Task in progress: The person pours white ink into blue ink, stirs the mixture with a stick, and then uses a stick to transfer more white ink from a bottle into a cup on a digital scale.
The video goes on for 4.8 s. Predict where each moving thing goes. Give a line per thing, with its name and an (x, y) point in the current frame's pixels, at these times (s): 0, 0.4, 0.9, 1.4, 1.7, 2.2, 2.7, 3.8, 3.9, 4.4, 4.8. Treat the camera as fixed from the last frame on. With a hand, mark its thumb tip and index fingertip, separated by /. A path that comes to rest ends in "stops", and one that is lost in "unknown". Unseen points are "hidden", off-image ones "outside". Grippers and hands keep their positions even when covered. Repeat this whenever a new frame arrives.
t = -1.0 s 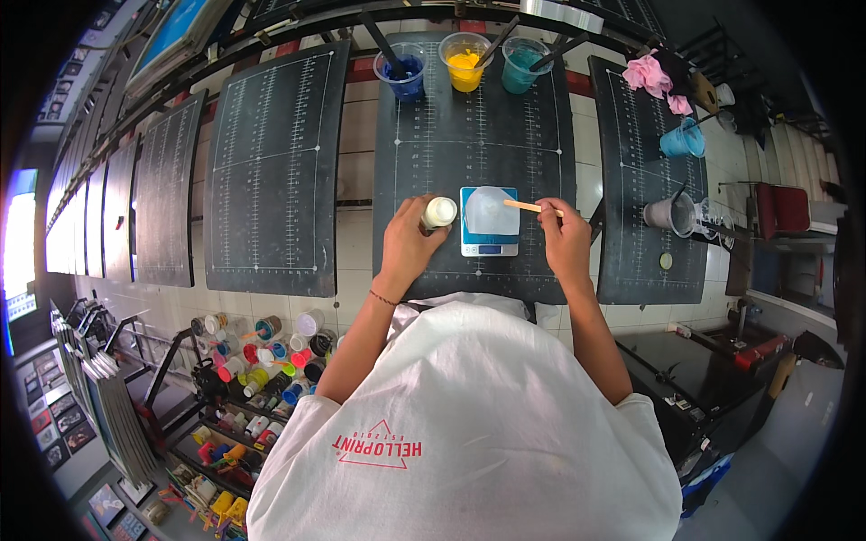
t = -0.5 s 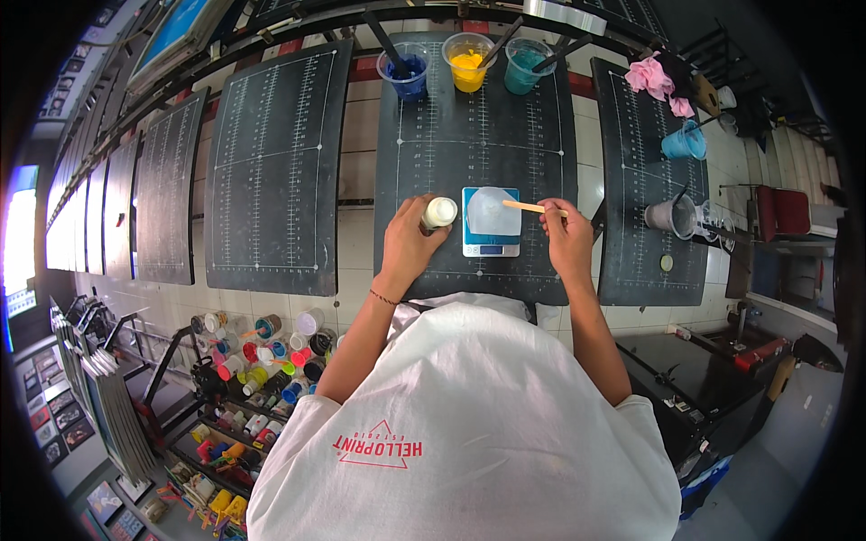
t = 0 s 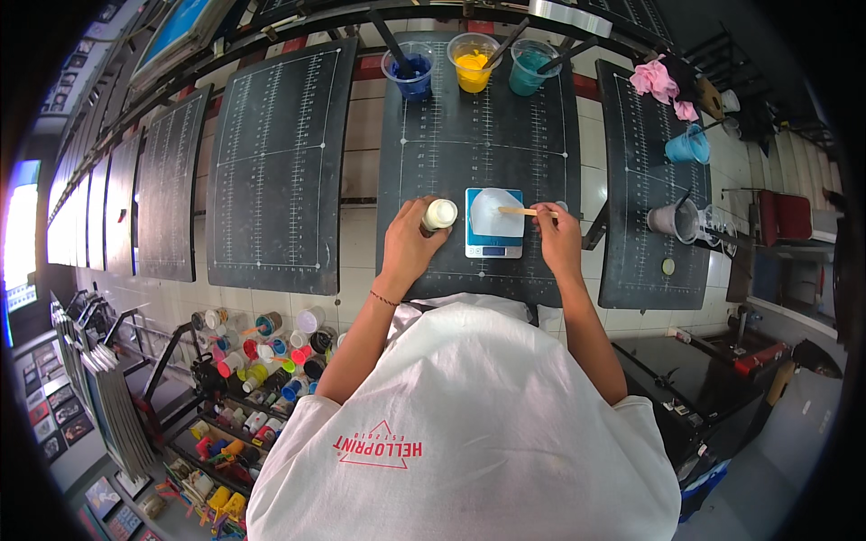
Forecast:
flat wooden stick: (526, 211) (522, 211) (530, 210) (518, 204) (491, 211) (529, 207) (522, 207) (529, 211) (529, 211) (496, 210) (534, 211)
right hand: (539, 206)/(532, 209) (535, 206)/(526, 209) (548, 206)/(536, 208) (538, 198)/(524, 203) (506, 213)/(502, 208) (540, 202)/(533, 204) (535, 202)/(528, 203) (544, 206)/(533, 208) (545, 206)/(534, 208) (513, 211)/(509, 208) (546, 205)/(540, 207)

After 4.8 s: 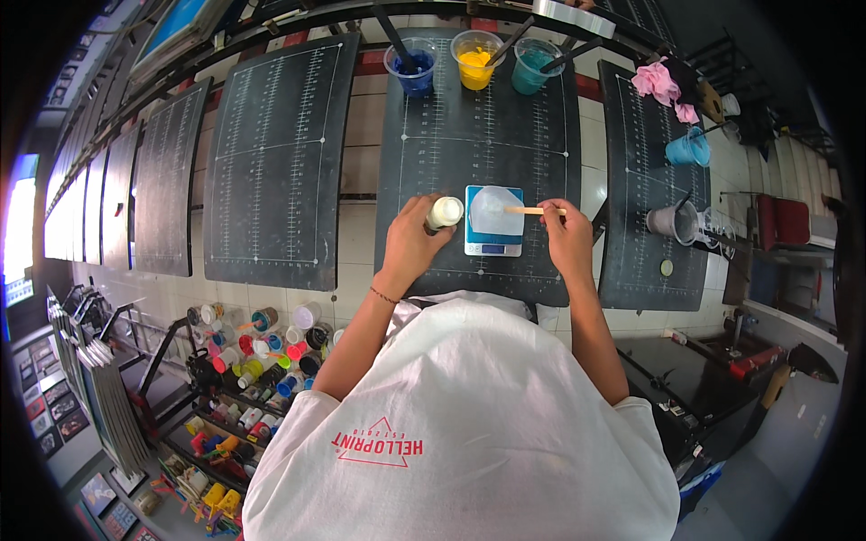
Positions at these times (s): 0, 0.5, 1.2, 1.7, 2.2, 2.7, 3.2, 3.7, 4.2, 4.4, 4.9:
flat wooden stick: (534, 210) (524, 212) (527, 212) (523, 204) (533, 199) (530, 208) (523, 210) (525, 210) (532, 207) (528, 206) (468, 206)
right hand: (547, 204)/(541, 206) (537, 207)/(531, 209) (542, 206)/(531, 209) (540, 199)/(527, 201) (545, 197)/(537, 199) (542, 203)/(534, 205) (533, 204)/(527, 206) (540, 205)/(528, 208) (550, 202)/(538, 205) (546, 201)/(532, 204) (462, 209)/(469, 191)

